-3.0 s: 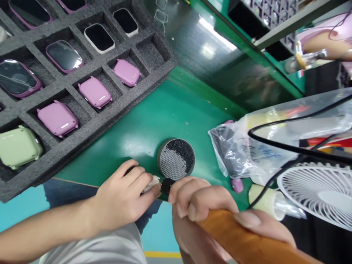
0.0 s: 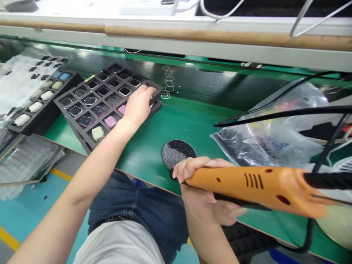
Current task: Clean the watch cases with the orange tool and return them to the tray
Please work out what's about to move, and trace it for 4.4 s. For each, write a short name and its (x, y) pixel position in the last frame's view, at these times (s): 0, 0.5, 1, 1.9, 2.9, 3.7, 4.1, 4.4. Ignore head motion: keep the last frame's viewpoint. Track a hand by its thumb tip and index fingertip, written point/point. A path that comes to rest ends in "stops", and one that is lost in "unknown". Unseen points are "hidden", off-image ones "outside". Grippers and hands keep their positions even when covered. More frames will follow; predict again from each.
orange electric screwdriver: (250, 185) (259, 188) (268, 177) (223, 153) (193, 152) (171, 148) (178, 148) (173, 151)
pink-purple watch case: hidden hidden hidden (153, 166) (157, 173) (158, 174) stops
right hand: (251, 219)/(212, 166) (258, 224)/(214, 169) (260, 205)/(226, 161) (213, 163)/(202, 146) (201, 164)/(190, 145) (175, 153)/(170, 142) (184, 157)/(177, 139) (181, 153)/(175, 144)

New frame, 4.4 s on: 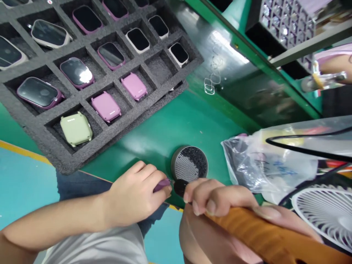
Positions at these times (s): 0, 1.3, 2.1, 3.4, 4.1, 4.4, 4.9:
orange electric screwdriver: (267, 238) (319, 240) (286, 247) outside (305, 262) (284, 251) (271, 244)
left hand: (167, 192)/(168, 188) (158, 196)/(169, 186) (163, 194)/(170, 189) (162, 196)/(168, 188) (168, 199)/(172, 190) (168, 197)/(172, 191) (166, 194)/(170, 190)
right hand: outside/(265, 215) outside/(291, 204) (321, 263)/(293, 232) outside/(306, 229) outside/(276, 215) outside/(300, 251) (269, 259)/(267, 231)

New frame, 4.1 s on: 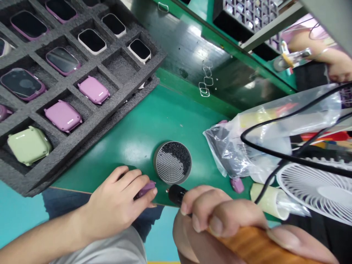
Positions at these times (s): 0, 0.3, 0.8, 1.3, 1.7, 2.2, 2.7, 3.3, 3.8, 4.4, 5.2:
orange electric screwdriver: (259, 249) (241, 240) (230, 235) (240, 252) (289, 235) (280, 231) (249, 238) (233, 228) (227, 232) outside hidden
pink-purple watch case: (146, 189) (146, 189) (146, 189) (145, 188) (145, 187) (145, 186) (145, 186) (145, 185) (145, 185) (132, 182) (118, 66)
left hand: (152, 200)/(155, 190) (151, 198)/(155, 190) (149, 195)/(153, 190) (149, 194)/(153, 190) (149, 199)/(153, 187) (145, 197)/(153, 189) (150, 198)/(153, 188) (148, 197)/(153, 188) (148, 196)/(151, 188) (129, 186)/(154, 181) (95, 94)/(96, 83)
right hand: outside/(235, 202) (281, 263)/(251, 239) (230, 251)/(225, 222) (248, 257)/(232, 224) unknown

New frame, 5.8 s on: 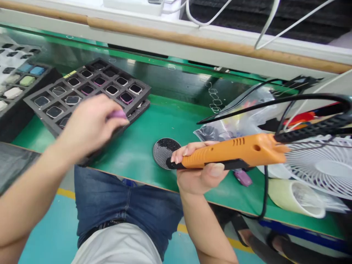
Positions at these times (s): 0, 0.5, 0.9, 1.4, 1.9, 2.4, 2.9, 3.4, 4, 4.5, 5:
orange electric screwdriver: (234, 153) (207, 145) (203, 143) (200, 144) (186, 148) (179, 150) (188, 148) (195, 143) (194, 143) (186, 157) (178, 155)
pink-purple watch case: (117, 114) (145, 163) (146, 162) (148, 167) (148, 168) stops
left hand: (126, 118)/(121, 118) (146, 167)/(147, 159) (145, 166)/(150, 162) (145, 171)/(153, 167) (148, 173)/(154, 169) (149, 172)/(153, 169) (151, 174)/(153, 170) (151, 177)/(153, 168) (148, 179)/(155, 171) (152, 178)/(155, 170) (152, 177)/(154, 169)
right hand: (215, 161)/(207, 145) (195, 155)/(189, 139) (196, 155)/(186, 139) (199, 155)/(186, 140) (211, 160)/(178, 141) (182, 157)/(174, 144) (202, 157)/(182, 140) (206, 148)/(187, 138) (208, 148)/(187, 138) (195, 159)/(181, 147) (187, 159)/(173, 146)

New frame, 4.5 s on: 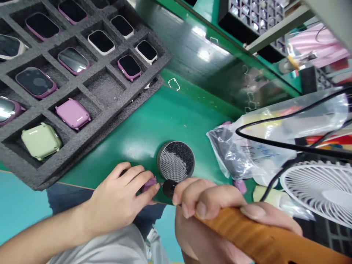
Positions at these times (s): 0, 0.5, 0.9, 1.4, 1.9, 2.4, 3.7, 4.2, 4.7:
orange electric screwdriver: (259, 239) (242, 230) (262, 246) (297, 224) (290, 217) (273, 247) (255, 241) (303, 221) (299, 235)
left hand: (153, 197)/(157, 186) (153, 196)/(157, 184) (154, 196)/(156, 185) (151, 198)/(153, 186) (145, 194)/(155, 187) (148, 193)/(156, 187) (149, 191)/(155, 186) (149, 196)/(155, 183) (150, 196)/(156, 188)
right hand: (277, 245)/(250, 214) (254, 236)/(236, 213) (290, 256)/(258, 220) unknown

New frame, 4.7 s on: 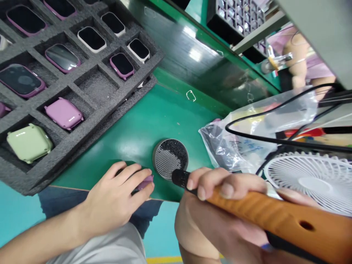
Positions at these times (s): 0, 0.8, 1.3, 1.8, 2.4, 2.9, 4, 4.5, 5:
orange electric screwdriver: (278, 217) (240, 223) (224, 222) outside (310, 261) (295, 248) outside (351, 249) (301, 226)
pink-purple watch case: (145, 182) (144, 183) (144, 182) (137, 184) (96, 93) (95, 84) stops
pink-purple watch case: (64, 114) (64, 114) (64, 114) (64, 114) (64, 114) (64, 114) (141, 172) (142, 176) (142, 179)
left hand: (146, 194)/(151, 185) (150, 193)/(150, 184) (149, 193)/(150, 185) (143, 193)/(153, 185) (91, 102)/(106, 94) (80, 81)/(78, 82) (140, 173)/(146, 168) (155, 184)/(166, 181) (140, 188)/(150, 183)
right hand: outside/(284, 193) (253, 243)/(215, 210) (251, 247)/(226, 204) outside/(254, 220) outside/(263, 220) outside/(260, 214) outside/(276, 217) outside/(318, 208) outside/(282, 200)

